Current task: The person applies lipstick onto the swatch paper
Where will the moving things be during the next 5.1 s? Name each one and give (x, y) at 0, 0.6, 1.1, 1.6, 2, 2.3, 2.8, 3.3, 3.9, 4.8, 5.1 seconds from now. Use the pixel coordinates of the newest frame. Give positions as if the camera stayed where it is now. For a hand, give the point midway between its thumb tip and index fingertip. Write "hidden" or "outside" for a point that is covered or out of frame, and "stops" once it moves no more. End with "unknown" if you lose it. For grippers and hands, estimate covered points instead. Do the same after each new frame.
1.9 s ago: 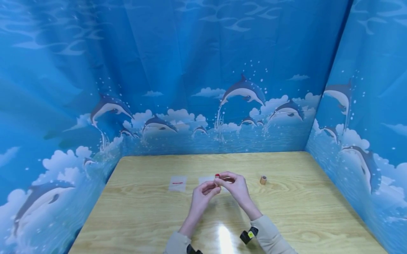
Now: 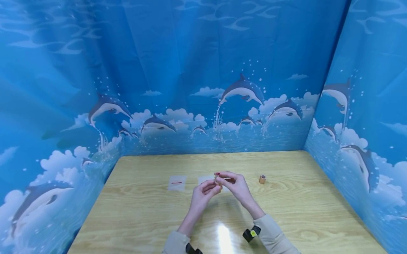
gold lipstick cap: (262, 179) (262, 179) (262, 179) (262, 179) (262, 179) (262, 179) (262, 179) (262, 179) (262, 178) (254, 173) (250, 173)
right hand: (216, 176) (217, 176) (222, 173) (234, 171) (250, 168) (258, 168) (263, 172) (261, 178) (261, 178) (251, 173) (246, 173)

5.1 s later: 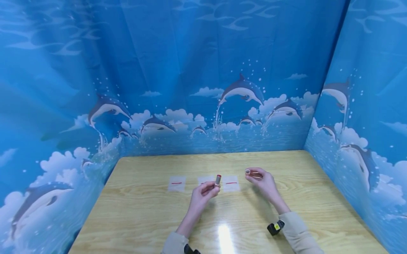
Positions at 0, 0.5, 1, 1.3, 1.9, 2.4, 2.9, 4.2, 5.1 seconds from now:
red lipstick in gold tube: (218, 181) (218, 182) (219, 182) (219, 182) (220, 183) (220, 184) (221, 185) (219, 186) (231, 181)
gold lipstick cap: (249, 173) (241, 173) (235, 175) (231, 177) (227, 178) (228, 179) (227, 178) (221, 180) (232, 175)
left hand: (218, 185) (217, 185) (217, 184) (218, 184) (218, 186) (218, 188) (218, 189) (220, 187) (232, 181)
right hand: (246, 173) (238, 174) (232, 176) (229, 178) (225, 180) (225, 179) (225, 178) (219, 176) (231, 173)

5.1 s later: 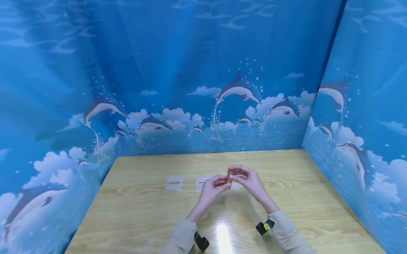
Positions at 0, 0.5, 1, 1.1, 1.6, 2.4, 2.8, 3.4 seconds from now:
red lipstick in gold tube: (229, 181) (243, 175) (248, 174) (248, 174) (251, 176) (252, 178) stops
gold lipstick cap: (230, 175) (243, 170) (248, 169) (249, 169) (251, 171) (253, 173) stops
left hand: (230, 181) (243, 176) (248, 173) (249, 173) (251, 177) (252, 178) (252, 178) (245, 175)
right hand: (229, 172) (242, 167) (247, 166) (248, 166) (251, 171) (251, 172) (251, 172) (254, 166)

